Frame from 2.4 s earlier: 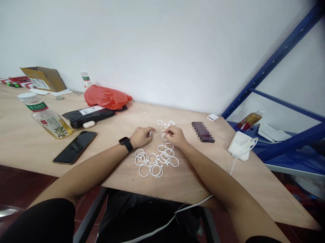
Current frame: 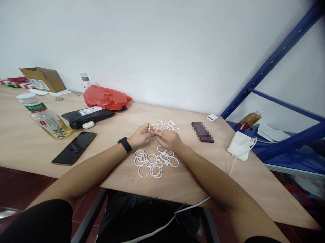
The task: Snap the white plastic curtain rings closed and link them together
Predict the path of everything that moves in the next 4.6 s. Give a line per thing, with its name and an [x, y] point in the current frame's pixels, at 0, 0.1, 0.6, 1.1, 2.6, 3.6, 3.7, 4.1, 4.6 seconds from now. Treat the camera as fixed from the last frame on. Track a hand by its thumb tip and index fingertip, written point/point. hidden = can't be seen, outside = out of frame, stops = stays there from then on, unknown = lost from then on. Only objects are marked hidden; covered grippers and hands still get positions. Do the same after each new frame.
white plastic curtain ring: [153, 128] [155, 129] [157, 132] [157, 133] [170, 127] hidden hidden hidden hidden
white plastic curtain ring: [140, 154] [140, 154] [140, 154] [140, 154] [145, 139] [152, 139] [153, 138] [155, 135] [156, 134]
left hand: [157, 133]/[152, 130] [158, 134]/[153, 131] [158, 137]/[155, 135] [160, 138]/[155, 137] [150, 132]/[148, 130] [157, 131]/[156, 129] [157, 131]/[156, 130] [158, 136]/[157, 130] [160, 136]/[157, 133]
right hand: [158, 139]/[153, 134] [159, 137]/[154, 133] [160, 138]/[156, 136] [162, 138]/[160, 139] [170, 128]/[169, 125] [155, 142]/[156, 139] [155, 142]/[155, 137] [159, 138]/[156, 135] [160, 138]/[159, 137]

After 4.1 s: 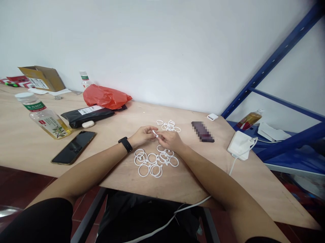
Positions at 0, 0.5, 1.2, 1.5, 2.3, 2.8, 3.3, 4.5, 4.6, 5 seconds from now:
white plastic curtain ring: [155, 134] [156, 133] [159, 133] [162, 132] [166, 126] [165, 127] hidden hidden hidden hidden
white plastic curtain ring: [161, 148] [161, 148] [161, 148] [161, 148] [161, 148] [162, 145] [159, 135] [162, 126] [164, 126] [157, 128]
left hand: [158, 136]/[157, 130] [160, 135]/[157, 133] [161, 136]/[160, 133] [162, 141]/[164, 132] [161, 143]/[164, 128] [161, 148]/[160, 148] [159, 134]/[158, 135] [157, 134]/[157, 128] [159, 137]/[161, 130] [162, 150]/[166, 148]
right hand: [159, 137]/[156, 134] [160, 137]/[159, 136] [164, 135]/[162, 135] [167, 134]/[163, 135] [169, 128]/[167, 125] [169, 128]/[167, 124] [161, 135]/[157, 133] [166, 129]/[162, 125] [168, 128]/[164, 123] [168, 128]/[165, 122]

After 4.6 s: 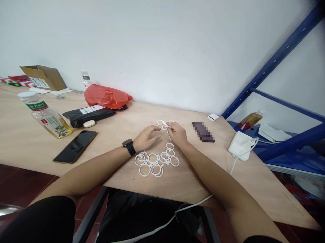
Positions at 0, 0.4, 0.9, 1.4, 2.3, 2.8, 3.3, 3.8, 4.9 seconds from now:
white plastic curtain ring: [165, 126] [157, 128] [157, 128] [157, 128] [157, 128] hidden hidden hidden hidden
white plastic curtain ring: [170, 146] [165, 143] [159, 133] [159, 136] [169, 127] hidden hidden hidden hidden
white plastic curtain ring: [171, 153] [171, 153] [171, 153] [171, 153] [165, 148] [160, 133] [161, 134] [162, 136] hidden
white plastic curtain ring: [166, 156] [166, 156] [166, 156] [166, 156] [166, 156] [166, 156] [166, 156] [166, 156] [161, 132]
left hand: [160, 137]/[162, 130] [163, 149]/[166, 148] [159, 135]/[160, 138] [160, 136]/[159, 141] [160, 149]/[165, 147] [157, 133]/[158, 135] [158, 134]/[158, 136] [160, 136]/[160, 138] [158, 134]/[158, 135]
right hand: [168, 128]/[164, 123] [169, 128]/[166, 122] [164, 135]/[158, 132] [162, 136]/[157, 134] [170, 128]/[166, 124] [164, 135]/[159, 131] [164, 135]/[159, 133] [165, 136]/[161, 137] [165, 134]/[159, 131]

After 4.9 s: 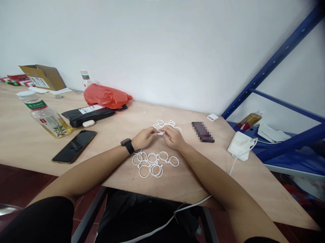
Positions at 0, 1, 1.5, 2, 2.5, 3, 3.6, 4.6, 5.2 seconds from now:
white plastic curtain ring: [142, 156] [142, 156] [140, 149] [153, 135] [158, 134] [159, 137] [160, 137] [161, 130] hidden
white plastic curtain ring: [164, 156] [164, 156] [164, 156] [164, 156] [164, 156] [164, 156] [164, 156] [160, 145] [160, 133]
left hand: [157, 134]/[158, 135] [159, 137]/[160, 135] [141, 147]/[145, 141] [153, 131]/[152, 132] [158, 136]/[159, 136] [160, 141]/[158, 143] [160, 140]/[160, 139] [160, 153]/[160, 147] [158, 133]/[157, 137]
right hand: [164, 134]/[158, 131] [166, 135]/[160, 134] [167, 130]/[162, 125] [157, 138]/[156, 133] [161, 135]/[158, 135] [162, 137]/[159, 137] [164, 137]/[159, 137] [166, 130]/[162, 128] [163, 135]/[158, 132]

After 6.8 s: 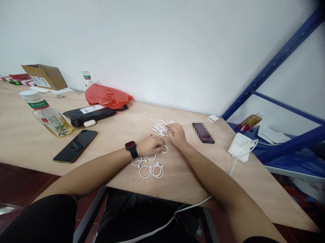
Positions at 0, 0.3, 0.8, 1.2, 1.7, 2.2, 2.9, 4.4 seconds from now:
white plastic curtain ring: [165, 149] [162, 146] [157, 136] [158, 134] [158, 137] [158, 137] [160, 136] hidden
white plastic curtain ring: hidden hidden [151, 153] [151, 153] [151, 153] [151, 153] [153, 145] [163, 136]
left hand: [165, 148]/[163, 150] [162, 152]/[161, 147] [158, 133]/[159, 134] [160, 136]/[161, 134] [156, 136]/[161, 135] [154, 136]/[160, 135] [153, 142]/[154, 143] [158, 151]/[159, 147]
right hand: [169, 129]/[164, 127] [165, 131]/[162, 130] [161, 136]/[159, 134] [161, 136]/[160, 137] [161, 137]/[161, 138] [160, 139]/[160, 140] [161, 136]/[160, 136] [170, 129]/[166, 123]

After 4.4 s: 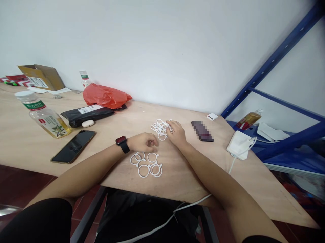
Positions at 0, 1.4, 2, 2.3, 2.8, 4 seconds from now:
white plastic curtain ring: [152, 157] [158, 136] [159, 136] [157, 136] [159, 136] hidden
white plastic curtain ring: [135, 159] [139, 158] [154, 149] [155, 151] [155, 151] [154, 142]
white plastic curtain ring: [140, 156] [140, 156] [155, 148] [154, 147] [154, 147] [154, 140]
left hand: [156, 150]/[157, 146] [144, 157]/[149, 147] [157, 144]/[153, 142] [159, 139]/[157, 137] [158, 140]/[158, 140] [157, 140]/[155, 140]
right hand: [168, 128]/[164, 122] [162, 135]/[157, 133] [162, 134]/[157, 132] [161, 135]/[156, 133] [161, 136]/[157, 135] [158, 138]/[157, 136]

